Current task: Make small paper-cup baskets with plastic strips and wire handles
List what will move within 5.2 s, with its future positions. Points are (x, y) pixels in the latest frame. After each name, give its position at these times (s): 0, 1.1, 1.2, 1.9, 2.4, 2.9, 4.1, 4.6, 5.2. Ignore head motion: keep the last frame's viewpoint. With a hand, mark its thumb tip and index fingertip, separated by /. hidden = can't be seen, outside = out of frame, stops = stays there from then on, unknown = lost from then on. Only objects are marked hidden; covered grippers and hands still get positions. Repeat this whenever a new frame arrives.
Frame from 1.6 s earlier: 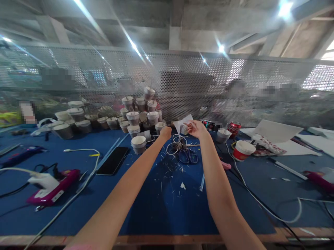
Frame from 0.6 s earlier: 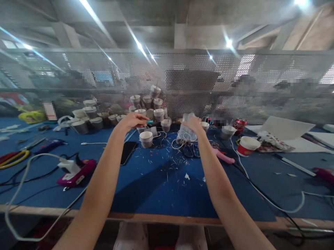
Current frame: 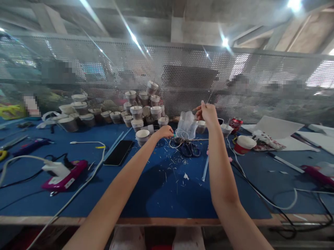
small teal clip with cord: hidden hidden hidden (167, 126) (163, 125) (167, 135) (164, 149) stops
translucent white plastic bag: (186, 126) (189, 118) (188, 119) (189, 121) (189, 121) (187, 121) stops
left hand: (176, 135)/(174, 134) (166, 125)/(166, 127) (166, 124)/(166, 126) (163, 129)/(165, 130) (163, 128)/(163, 129) (164, 136)/(162, 136) (163, 149)/(166, 148) (161, 150)/(164, 150) (159, 149)/(160, 149)
right hand: (201, 101)/(194, 110) (186, 119)/(186, 120) (185, 115)/(184, 119) (198, 118)/(199, 122) (186, 120)/(188, 122) (185, 120)/(184, 119) (181, 161)/(181, 152) (183, 124)/(182, 123) (181, 117)/(182, 119)

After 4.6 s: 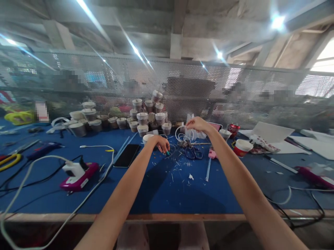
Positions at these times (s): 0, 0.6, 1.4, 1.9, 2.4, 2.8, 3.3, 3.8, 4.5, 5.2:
small teal clip with cord: (168, 153) (167, 151) (165, 150) (170, 135) (170, 134) (166, 142) (164, 146) (166, 146) (169, 110) (176, 111)
thin white wire strip: hidden hidden hidden hidden hidden hidden hidden hidden (175, 132) (173, 113)
left hand: (167, 153)/(169, 153) (166, 150)/(166, 151) (164, 151)/(165, 150) (170, 137)/(171, 136) (169, 136)/(168, 136) (167, 142)/(167, 141) (163, 148)/(166, 146) (165, 144)/(174, 139) (173, 115)/(178, 128) (176, 112)/(177, 112)

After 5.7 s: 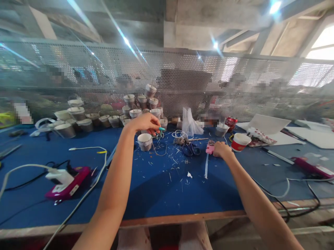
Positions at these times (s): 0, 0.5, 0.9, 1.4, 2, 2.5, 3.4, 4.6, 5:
pink hot glue gun: (212, 148) (211, 134) (210, 111) (210, 113) (210, 116) (209, 117) (207, 120) (217, 148) (221, 152)
small teal clip with cord: (162, 129) (164, 140) (162, 132) (167, 131) (169, 131) (169, 131) (169, 131) (173, 124) (185, 128)
thin white wire strip: (167, 110) (168, 112) (169, 113) (172, 111) (173, 112) (174, 112) (173, 112) (170, 109) (182, 138)
left hand: (161, 129)/(160, 130) (164, 140)/(162, 140) (162, 133)/(161, 133) (166, 131)/(166, 131) (168, 132)/(168, 132) (168, 131)/(168, 132) (168, 131)/(167, 132) (174, 125)/(172, 125) (183, 130)/(184, 134)
right hand: (216, 155)/(216, 146) (209, 136)/(206, 139) (210, 117)/(203, 120) unknown

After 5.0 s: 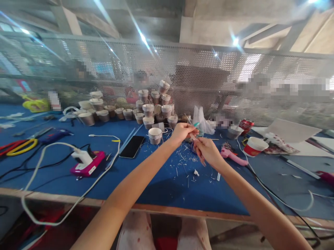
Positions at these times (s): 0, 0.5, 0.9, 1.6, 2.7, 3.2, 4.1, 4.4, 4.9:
small teal clip with cord: (196, 125) (170, 142) (172, 130) (192, 154) (176, 137) (177, 140) (179, 144) stops
thin white wire strip: (192, 135) (196, 134) (198, 133) (189, 141) (190, 136) (189, 138) (189, 143) stops
left hand: (194, 127)/(195, 131) (171, 141)/(167, 140) (173, 131)/(174, 135) (191, 154)/(188, 139) (172, 135)/(169, 134) (176, 140)/(173, 135) (177, 142)/(174, 134) stops
right hand: (192, 138)/(193, 147) (200, 136)/(201, 145) (201, 136)/(200, 146) (190, 140)/(189, 146) (198, 133)/(194, 139) (203, 142)/(200, 146) (206, 147)/(197, 145) stops

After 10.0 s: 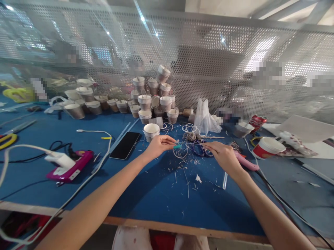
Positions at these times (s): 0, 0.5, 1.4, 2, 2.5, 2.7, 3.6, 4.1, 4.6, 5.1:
right hand: (211, 147)/(201, 145) (210, 146)/(202, 145) (210, 145)/(205, 146) (209, 146)/(204, 147) (209, 145)/(205, 147) (209, 145)/(206, 146) (209, 146)/(207, 148) (208, 146)/(205, 148) (206, 148)/(205, 150) (204, 148)/(208, 154)

